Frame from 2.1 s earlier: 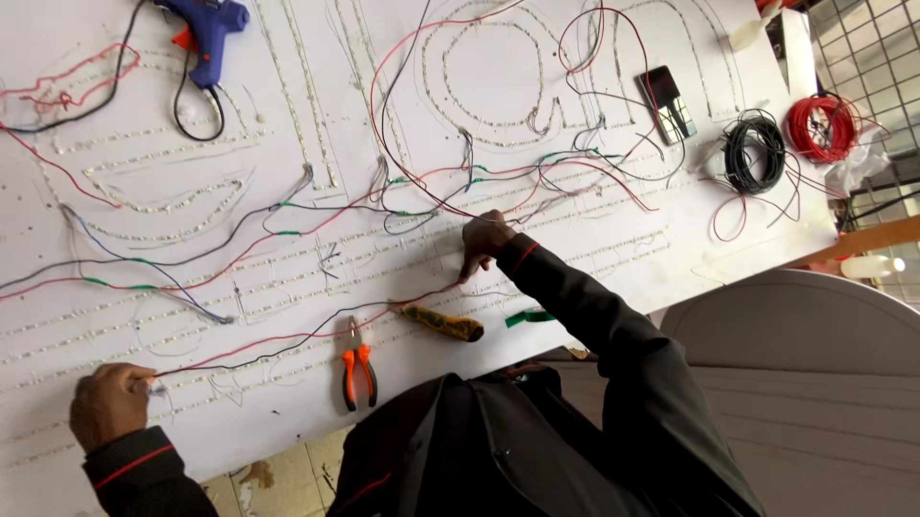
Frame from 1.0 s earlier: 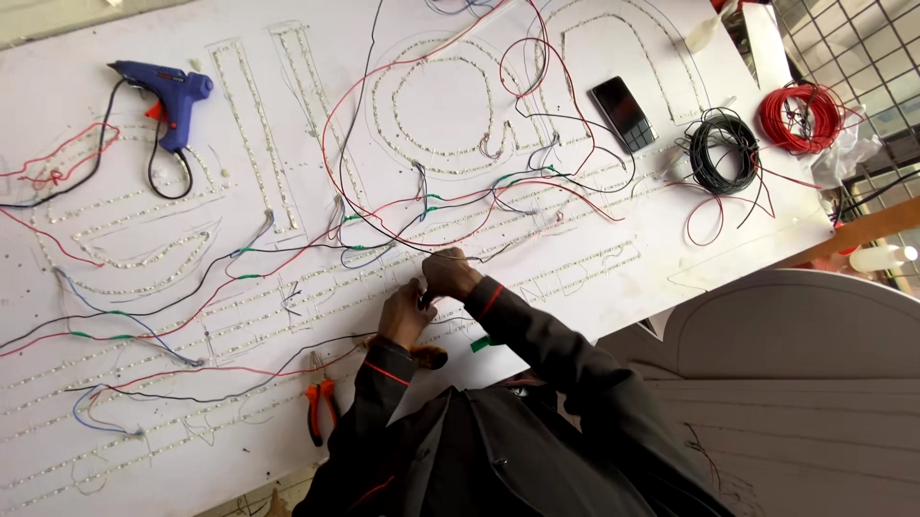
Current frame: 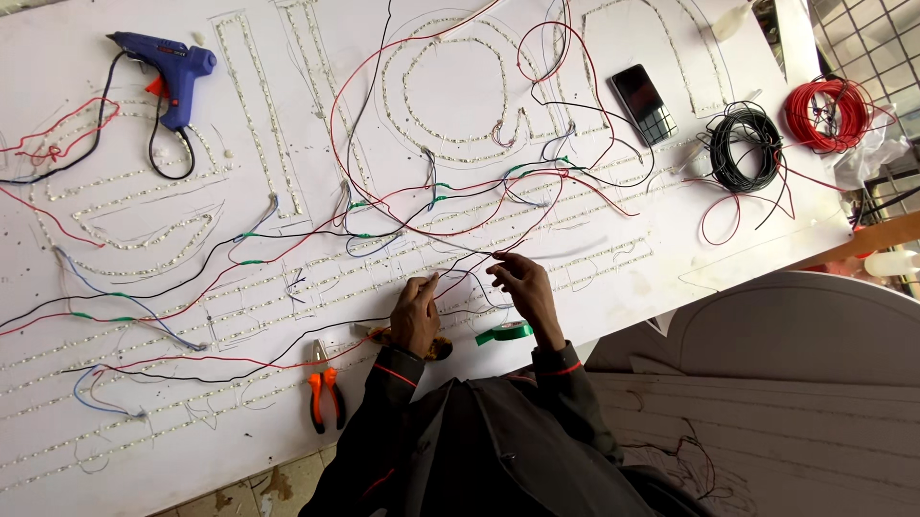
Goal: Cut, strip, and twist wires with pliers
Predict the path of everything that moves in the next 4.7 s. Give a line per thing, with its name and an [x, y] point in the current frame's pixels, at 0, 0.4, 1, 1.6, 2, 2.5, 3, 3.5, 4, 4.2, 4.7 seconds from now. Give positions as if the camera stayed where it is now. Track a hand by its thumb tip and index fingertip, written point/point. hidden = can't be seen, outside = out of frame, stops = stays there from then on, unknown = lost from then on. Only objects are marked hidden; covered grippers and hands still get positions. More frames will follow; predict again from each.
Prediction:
length of red wire: [299, 365] [295, 370] [283, 372] [283, 373] [287, 375] [288, 376] [286, 379] [292, 381] [292, 382] [293, 378] [301, 374]
length of black wire: [313, 330] [310, 330] [295, 334] [299, 340] [300, 340] [300, 341] [301, 344] [307, 344] [313, 339] [317, 336] [320, 334]
long red and black wire pair: [352, 180] [351, 181] [364, 196] [362, 181] [361, 188] [359, 182] [452, 148] [467, 100] [574, 69] [561, 105] [688, 52]
right hand: [491, 270]/[493, 254] [479, 267]/[485, 248] [467, 271]/[469, 245] [477, 243]/[474, 240] [473, 257]/[474, 253] [473, 249]/[491, 227] [485, 88]/[470, 101] [460, 139]/[463, 133] [553, 163]/[562, 116] [532, 206]/[534, 186] [746, 99]/[743, 104]

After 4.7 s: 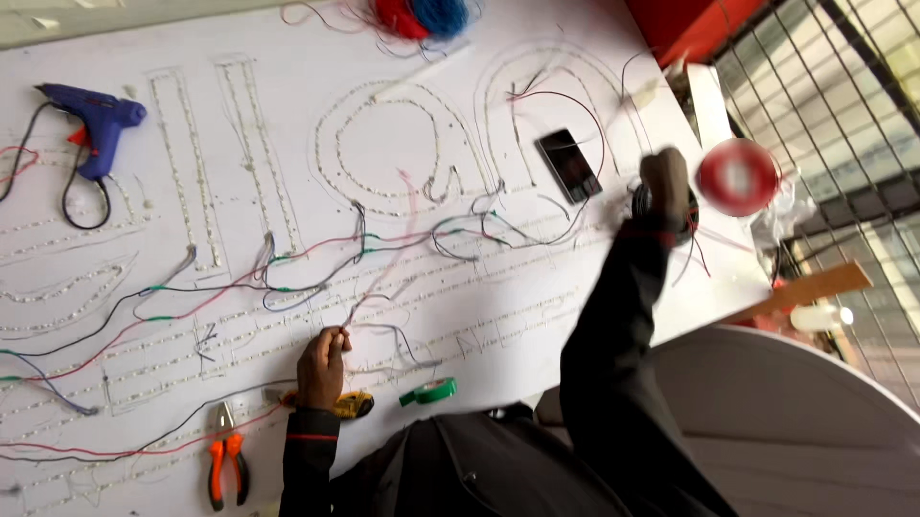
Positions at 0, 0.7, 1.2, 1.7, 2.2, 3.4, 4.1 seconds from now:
yellow utility knife: [345, 405] [345, 405] [345, 405] [345, 405] [345, 405] [345, 405] [314, 403]
length of red wire: [187, 444] [192, 444] [193, 431] [191, 430] [192, 423] [233, 432] [223, 439]
length of black wire: [216, 398] [212, 405] [208, 394] [208, 391] [206, 393] [227, 397] [244, 379]
long red and black wire pair: [597, 122] [579, 107] stops
left hand: [339, 335]/[347, 341] [346, 336]/[350, 338] [352, 337]/[359, 327] [350, 339]/[362, 333] [357, 344]/[364, 337] [353, 357]/[358, 353] [267, 424]/[266, 414]
right hand: [652, 164]/[652, 169] [376, 285]/[373, 287] [380, 285]/[377, 272] [371, 290]/[375, 276] [371, 283]/[378, 270] [401, 389]/[400, 368] [348, 434]/[346, 416]

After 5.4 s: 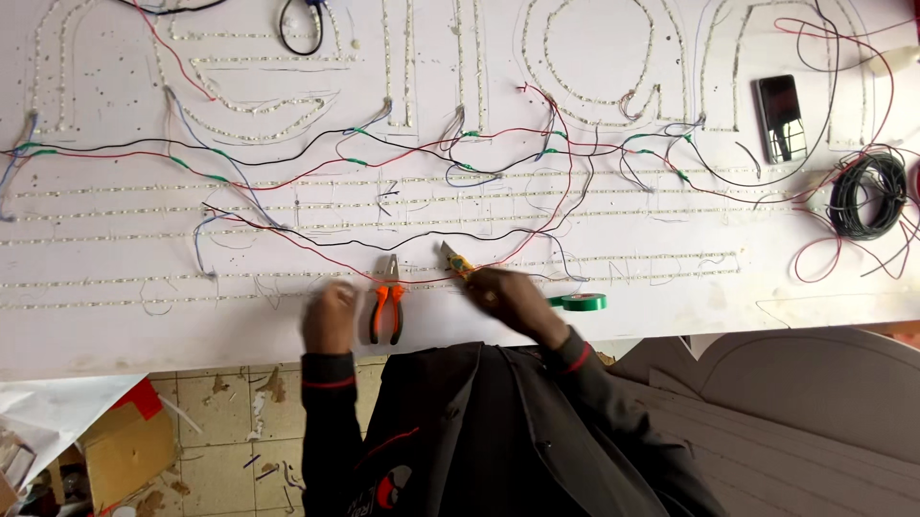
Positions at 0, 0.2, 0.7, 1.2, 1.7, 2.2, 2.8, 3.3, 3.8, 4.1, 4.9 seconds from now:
orange-handled pliers: [390, 297] [399, 297] [450, 307] [691, 231] [650, 198] [638, 188] [743, 219] [645, 188] [655, 149] [663, 175] [760, 293]
yellow utility knife: [460, 264] [482, 294] stops
length of red wire: [417, 281] [417, 281] [417, 281] [417, 281] [417, 281] [417, 281] [501, 244] [514, 234] [530, 253] [539, 271] [507, 263]
length of black wire: [424, 234] [424, 234] [424, 234] [415, 239] [430, 245] [437, 237] [393, 212] stops
left hand: [357, 290]/[351, 291] [405, 300]/[389, 313] [455, 319]/[465, 302] [605, 160]/[596, 163] [608, 173]/[614, 165] [610, 183]/[623, 174] [545, 111]/[553, 111] [566, 100]/[571, 102] [622, 154]/[627, 163] [625, 173]/[631, 182] [524, 170]/[512, 144]
right hand: [473, 296]/[466, 290] [430, 305]/[433, 300] [470, 326]/[479, 317] [668, 233]/[651, 231] [629, 213]/[629, 223] [623, 204]/[628, 199] [716, 213]/[705, 200] [629, 200]/[621, 204] [645, 164]/[631, 157] [641, 185]/[641, 188] [770, 283]/[775, 262]

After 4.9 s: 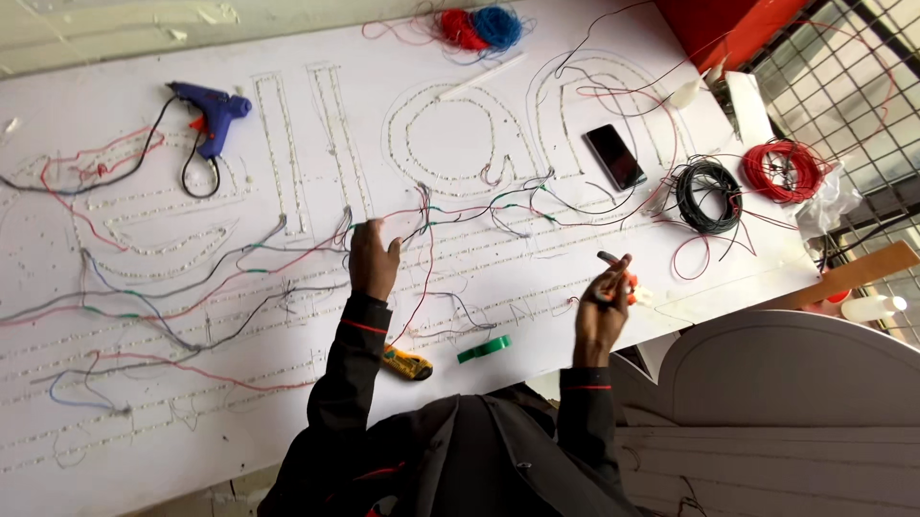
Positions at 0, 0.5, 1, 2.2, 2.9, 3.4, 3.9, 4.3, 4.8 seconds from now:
orange-handled pliers: [621, 289] [473, 299] [436, 302] [450, 271] [458, 296] [418, 270] [422, 272] [435, 262] [428, 262]
length of red wire: [407, 323] [327, 358] [298, 357] [250, 343] [204, 322] [204, 322] [205, 340] [202, 357] [176, 339]
length of black wire: [285, 292] [285, 292] [285, 292] [285, 292] [272, 292] [274, 315] [258, 324] [290, 329] [280, 330]
left hand: [399, 240]/[382, 222] [407, 305]/[408, 310] [405, 301]/[414, 309] [416, 276]/[417, 278] [388, 263]/[390, 257] [378, 262]/[381, 258] [392, 264]/[391, 270] [399, 261]/[403, 262] [383, 266]/[388, 272]
right hand: [626, 278]/[626, 260] [465, 313]/[463, 317] [433, 320]/[439, 312] [432, 275]/[443, 281] [435, 311]/[445, 314] [397, 283]/[405, 292] [407, 288]/[420, 281] [424, 278]/[436, 269] [400, 273]/[414, 269]

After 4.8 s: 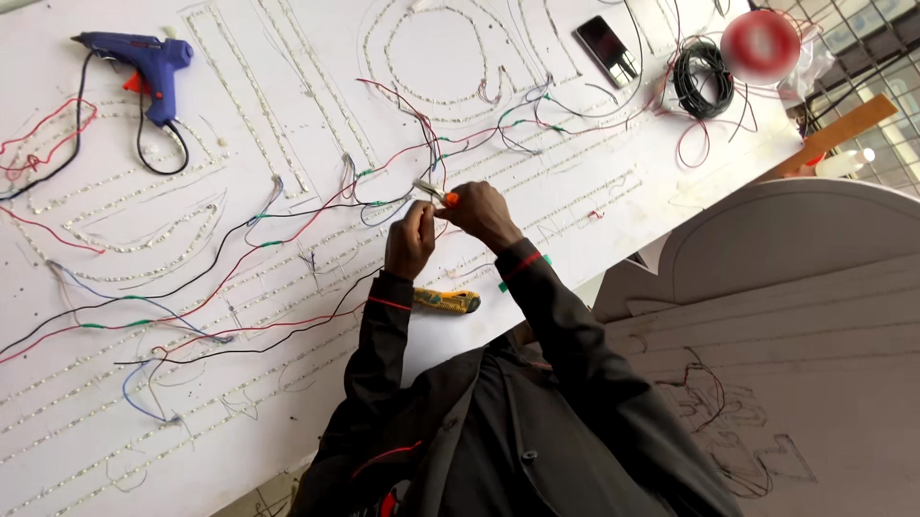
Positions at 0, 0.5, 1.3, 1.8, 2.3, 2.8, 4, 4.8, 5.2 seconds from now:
orange-handled pliers: [450, 200] [466, 206] [481, 196] [541, 173] stops
length of red wire: [345, 313] [406, 273] [450, 246] [448, 209] [453, 214] [467, 222] [500, 216] [491, 226] [496, 227]
length of black wire: [345, 296] [351, 254] [374, 255] [373, 249] [379, 237] [391, 235] [395, 238] [398, 249] [400, 251]
left hand: [430, 209]/[434, 214] [459, 207]/[460, 212] [466, 195]/[467, 198] [457, 207]/[462, 197] [477, 191]/[481, 186] [494, 200]/[494, 201] [499, 203]/[497, 201] [487, 203]/[488, 202] [492, 209]/[489, 207]
right hand: [441, 214]/[453, 207] [475, 211]/[480, 202] [487, 199]/[500, 193] [542, 190]/[551, 163] [502, 244]/[500, 244] [508, 206]/[505, 205] [501, 185]/[501, 184] [505, 208]/[504, 198] [506, 186]/[509, 188]

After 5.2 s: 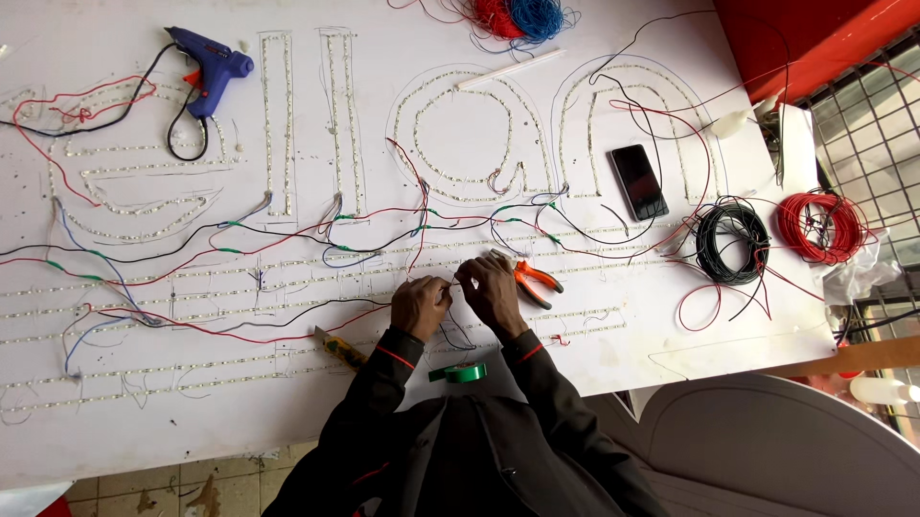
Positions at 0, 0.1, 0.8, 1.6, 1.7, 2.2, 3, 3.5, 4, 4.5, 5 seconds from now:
right hand: [458, 276]/[461, 279] [454, 274]/[457, 274] [447, 286]/[452, 277] [453, 268]/[450, 260] [448, 271]/[452, 268] [443, 289]/[444, 293] [449, 276]/[450, 285] [449, 290]/[449, 292] [449, 272]/[453, 275] [456, 295]/[460, 289] [449, 288]/[445, 291]

